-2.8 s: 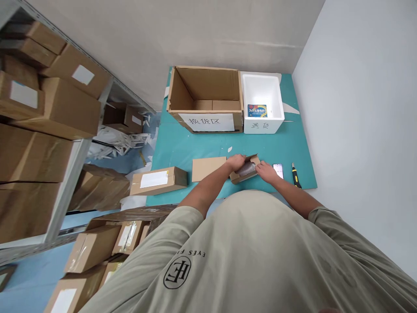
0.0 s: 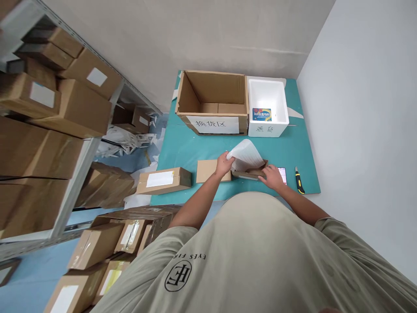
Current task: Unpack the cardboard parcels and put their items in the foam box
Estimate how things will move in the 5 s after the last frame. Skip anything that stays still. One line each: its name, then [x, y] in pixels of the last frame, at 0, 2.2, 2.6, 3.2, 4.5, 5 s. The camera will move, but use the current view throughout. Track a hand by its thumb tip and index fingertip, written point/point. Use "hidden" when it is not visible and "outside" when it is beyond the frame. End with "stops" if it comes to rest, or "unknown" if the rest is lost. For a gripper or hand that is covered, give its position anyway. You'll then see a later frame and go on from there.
white foam wrapping sheet: [246, 155] [244, 167] [244, 166] [248, 164] [239, 158] [203, 169]
orange booklet: hidden hidden hidden hidden [269, 153] [259, 154]
left hand: [233, 158]/[232, 159] [239, 176]/[243, 174] [239, 175]/[242, 173] [237, 173]/[241, 169] [240, 152]/[235, 160] unknown

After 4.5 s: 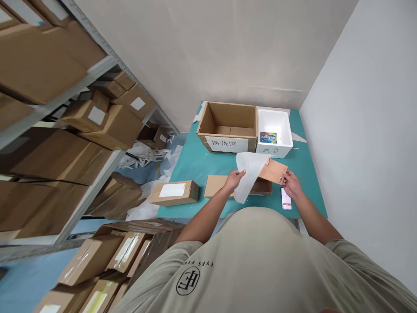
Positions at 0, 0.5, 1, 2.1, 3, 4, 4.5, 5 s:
white foam wrapping sheet: [248, 174] [213, 182] [152, 197] stops
orange booklet: [274, 171] [267, 172] [263, 169] [260, 164] [264, 160] [261, 173] [265, 160] [260, 158]
right hand: [281, 170]/[284, 172] [273, 171]/[277, 172] [270, 168]/[275, 170] [266, 172]/[270, 165] [267, 168]/[268, 167] [268, 161]/[275, 167] [267, 162]/[270, 168] [268, 166]/[268, 166]

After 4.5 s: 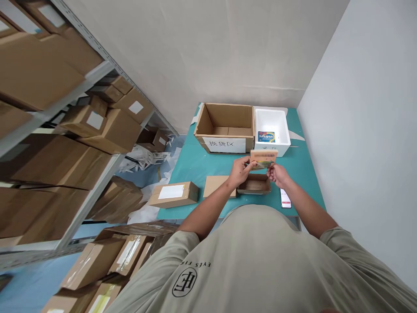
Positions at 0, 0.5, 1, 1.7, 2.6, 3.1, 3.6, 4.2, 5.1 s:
open small cardboard box: [254, 184] [254, 184] [254, 184] [254, 184] [257, 181] [265, 174] [289, 180] [334, 256] [299, 280]
orange booklet: [263, 159] [258, 157] [266, 149] [270, 138] stops
left hand: [256, 160]/[254, 165] [255, 155]/[249, 163] [248, 163]/[246, 166] [248, 171]/[246, 174] [242, 184]/[242, 187] [249, 173]/[249, 175] [269, 172]/[270, 174] [318, 234]/[317, 235] [332, 272]/[329, 264]
right hand: [265, 161]/[268, 167] [266, 164]/[265, 165] [268, 154]/[270, 153] [273, 151]/[277, 148] [268, 185]/[269, 184] [277, 180]/[277, 181] [299, 196]/[297, 197] [346, 299]/[341, 299] outside

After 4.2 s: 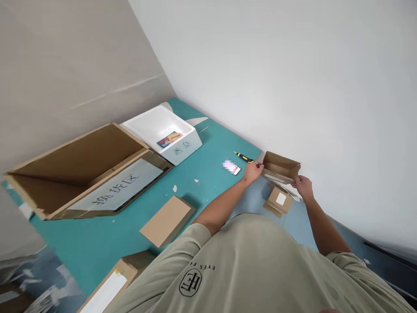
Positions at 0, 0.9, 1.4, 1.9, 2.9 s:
open small cardboard box: [281, 167] [282, 198] [282, 198] [282, 198] hidden
left hand: [262, 165]/[263, 166] [283, 174]/[280, 173] [254, 184]/[251, 183] [194, 206]/[192, 207] [175, 230]/[170, 232]
right hand: [294, 177]/[293, 180] [318, 187]/[319, 186] [299, 180]/[299, 178] unknown

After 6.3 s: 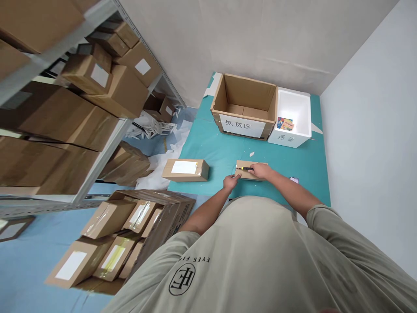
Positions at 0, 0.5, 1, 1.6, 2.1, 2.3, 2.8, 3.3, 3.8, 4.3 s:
yellow and black utility knife: [247, 169] [253, 169] [270, 170] [280, 173] [291, 175] [286, 179] [277, 185] [276, 186] [278, 188] [279, 193]
left hand: [240, 174]/[239, 178] [238, 173]/[238, 178] [238, 173]/[237, 179] [238, 173]/[238, 179] [239, 173]/[235, 175] [243, 173]/[236, 160] [245, 181]/[250, 161] stops
right hand: [248, 171]/[250, 171] [254, 171]/[256, 171] [271, 172]/[273, 173] [282, 176]/[284, 176] [291, 179]/[291, 182] [284, 179]/[284, 183] [272, 180]/[274, 186] [272, 181]/[274, 187] [273, 185]/[276, 190] [272, 188]/[276, 194]

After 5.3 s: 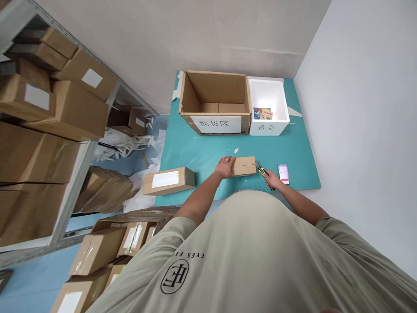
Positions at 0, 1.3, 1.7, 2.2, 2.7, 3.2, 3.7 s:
plain taped cardboard parcel: [241, 166] [241, 167] [242, 165] [230, 159] [239, 162] stops
left hand: [235, 177]/[235, 157] [236, 177]/[236, 157] [236, 176]/[235, 156] [238, 169]/[226, 155] [239, 175]/[247, 158] [234, 175]/[237, 156] [235, 175]/[237, 156]
right hand: [262, 173]/[262, 176] [264, 174]/[265, 176] [266, 180]/[267, 183] [268, 174]/[268, 177] [264, 173]/[265, 175] [260, 172]/[259, 173] [256, 170]/[257, 171]

